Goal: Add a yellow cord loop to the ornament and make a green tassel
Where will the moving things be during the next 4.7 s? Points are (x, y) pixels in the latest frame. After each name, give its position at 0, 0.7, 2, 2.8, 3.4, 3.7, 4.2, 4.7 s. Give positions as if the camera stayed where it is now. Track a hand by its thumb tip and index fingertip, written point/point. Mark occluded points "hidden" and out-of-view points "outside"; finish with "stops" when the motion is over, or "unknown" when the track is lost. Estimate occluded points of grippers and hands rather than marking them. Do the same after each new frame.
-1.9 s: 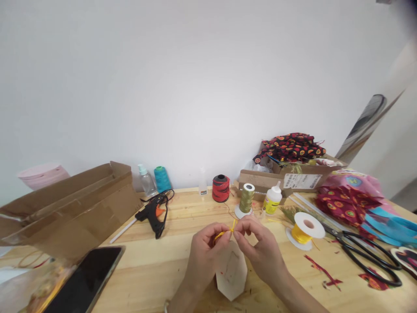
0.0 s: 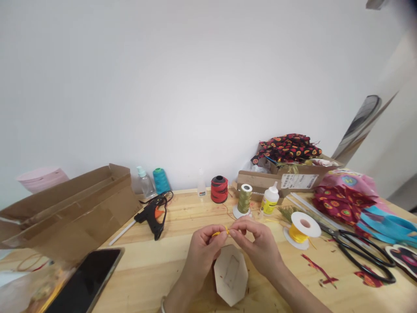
yellow cord loop: (226, 232) (225, 233) (227, 240) (231, 243) (232, 244) (231, 243) (230, 236) (227, 233)
octagonal wooden ornament: (231, 275) (229, 276) (232, 291) (232, 293) (232, 294) (232, 292) (228, 288) (226, 279)
left hand: (226, 231)/(227, 236) (228, 231)/(227, 238) (232, 240)/(233, 245) (233, 242)/(233, 246) (234, 244)/(234, 247) (233, 243)/(232, 246) (229, 236)/(228, 240) (230, 233)/(231, 238)
right hand: (232, 231)/(230, 235) (237, 232)/(229, 237) (234, 239)/(236, 245) (234, 242)/(234, 243) (233, 241)/(236, 244) (233, 241)/(236, 243) (235, 232)/(235, 234) (238, 231)/(233, 230)

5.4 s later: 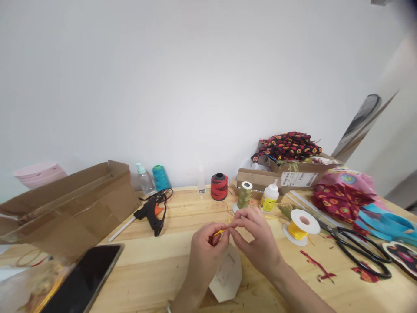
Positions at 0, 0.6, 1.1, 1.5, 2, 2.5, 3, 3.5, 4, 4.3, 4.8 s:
yellow cord loop: (223, 230) (226, 226) (226, 225) (227, 225) (227, 226) (228, 226) (227, 224) stops
octagonal wooden ornament: (225, 273) (226, 272) (227, 273) (229, 273) (231, 281) (230, 280) (229, 278) (231, 286) (229, 280) (231, 278) (232, 276)
left hand: (227, 231)/(230, 232) (227, 227)/(228, 231) (227, 228)/(230, 229) (222, 223)/(224, 240) (224, 224)/(216, 242) (226, 226)/(217, 244) (226, 225)/(229, 235) stops

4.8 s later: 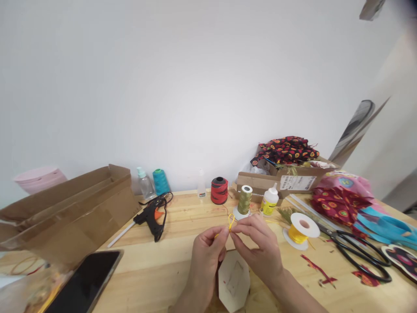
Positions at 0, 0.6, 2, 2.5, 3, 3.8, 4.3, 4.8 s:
yellow cord loop: (231, 227) (231, 229) (229, 241) (231, 241) (232, 245) (236, 252) (232, 248) (232, 238)
octagonal wooden ornament: (234, 281) (236, 283) (242, 292) (245, 293) (246, 296) (248, 299) (245, 298) (239, 287)
left hand: (227, 229)/(228, 241) (230, 229)/(234, 241) (229, 237)/(232, 239) (231, 237)/(232, 239) (232, 241)/(237, 243) (237, 247)/(238, 253) (234, 243)/(237, 246) (234, 237)/(235, 244)
right hand: (236, 231)/(232, 232) (238, 228)/(234, 233) (235, 234)/(231, 237) (238, 235)/(237, 243) (238, 237)/(237, 243) (242, 247)/(241, 248) (238, 243)/(237, 244) (241, 237)/(248, 234)

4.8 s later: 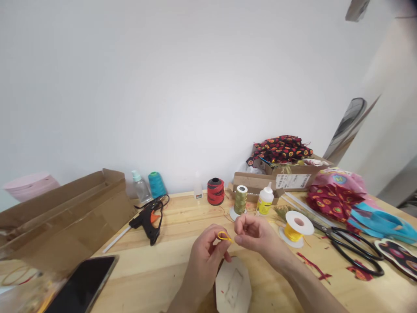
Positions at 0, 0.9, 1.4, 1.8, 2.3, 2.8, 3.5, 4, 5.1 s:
yellow cord loop: (227, 239) (228, 243) (230, 246) (229, 247) (231, 249) (229, 248) (224, 243) (225, 242) (222, 239)
octagonal wooden ornament: (233, 288) (236, 291) (236, 293) stops
left hand: (229, 238)/(230, 245) (231, 238)/(232, 245) (233, 242)/(234, 250) (232, 243)/(234, 249) (234, 246)/(238, 252) (231, 244)/(235, 249) (224, 238)/(227, 239) (226, 237)/(229, 242) (223, 236)/(225, 236)
right hand: (235, 238)/(242, 235) (236, 239)/(233, 245) (239, 242)/(234, 248) (234, 242)/(234, 246) (241, 247)/(237, 249) (234, 242)/(234, 246) (229, 235)/(229, 240) (231, 234)/(231, 241) (229, 233)/(228, 237)

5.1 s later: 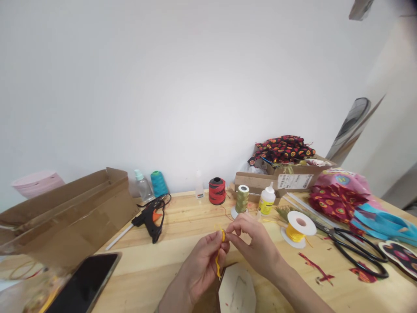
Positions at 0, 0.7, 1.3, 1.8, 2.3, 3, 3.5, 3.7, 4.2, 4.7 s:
octagonal wooden ornament: (237, 293) (235, 292) (235, 292) (235, 293) (234, 297) (234, 296) (233, 294) (232, 294) (228, 288) (227, 289)
left hand: (224, 234)/(226, 235) (224, 230)/(227, 235) (224, 229)/(227, 234) (226, 233)/(229, 241) (228, 237)/(229, 246) (229, 238)/(231, 239) (231, 240)/(234, 235) (230, 236)/(236, 238) (227, 233)/(230, 247) (227, 234)/(230, 251)

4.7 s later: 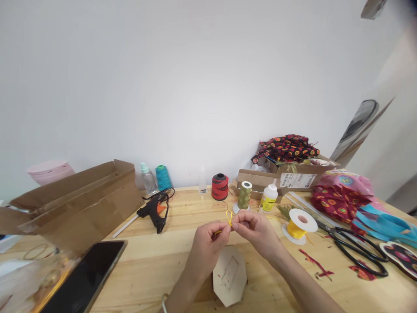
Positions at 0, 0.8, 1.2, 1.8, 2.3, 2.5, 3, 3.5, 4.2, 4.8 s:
yellow cord loop: (230, 224) (229, 225) (229, 224) (228, 222) (231, 224) (231, 224) (232, 223) (232, 224) (237, 227) (238, 226)
left hand: (230, 226)/(233, 242) (229, 228)/(232, 243) (228, 226)/(231, 241) (226, 224)/(218, 243) (230, 227)/(227, 246) (230, 227)/(227, 245) (231, 228)/(228, 247) (230, 227)/(230, 244) (233, 232)/(232, 251) (234, 232)/(237, 247)
right hand: (232, 224)/(234, 229) (230, 225)/(232, 231) (234, 223)/(233, 229) (236, 224)/(232, 228) (238, 224)/(234, 228) (238, 225)/(234, 228) (239, 223)/(236, 230) (239, 222)/(236, 229) (238, 219)/(242, 229) (241, 218)/(243, 226)

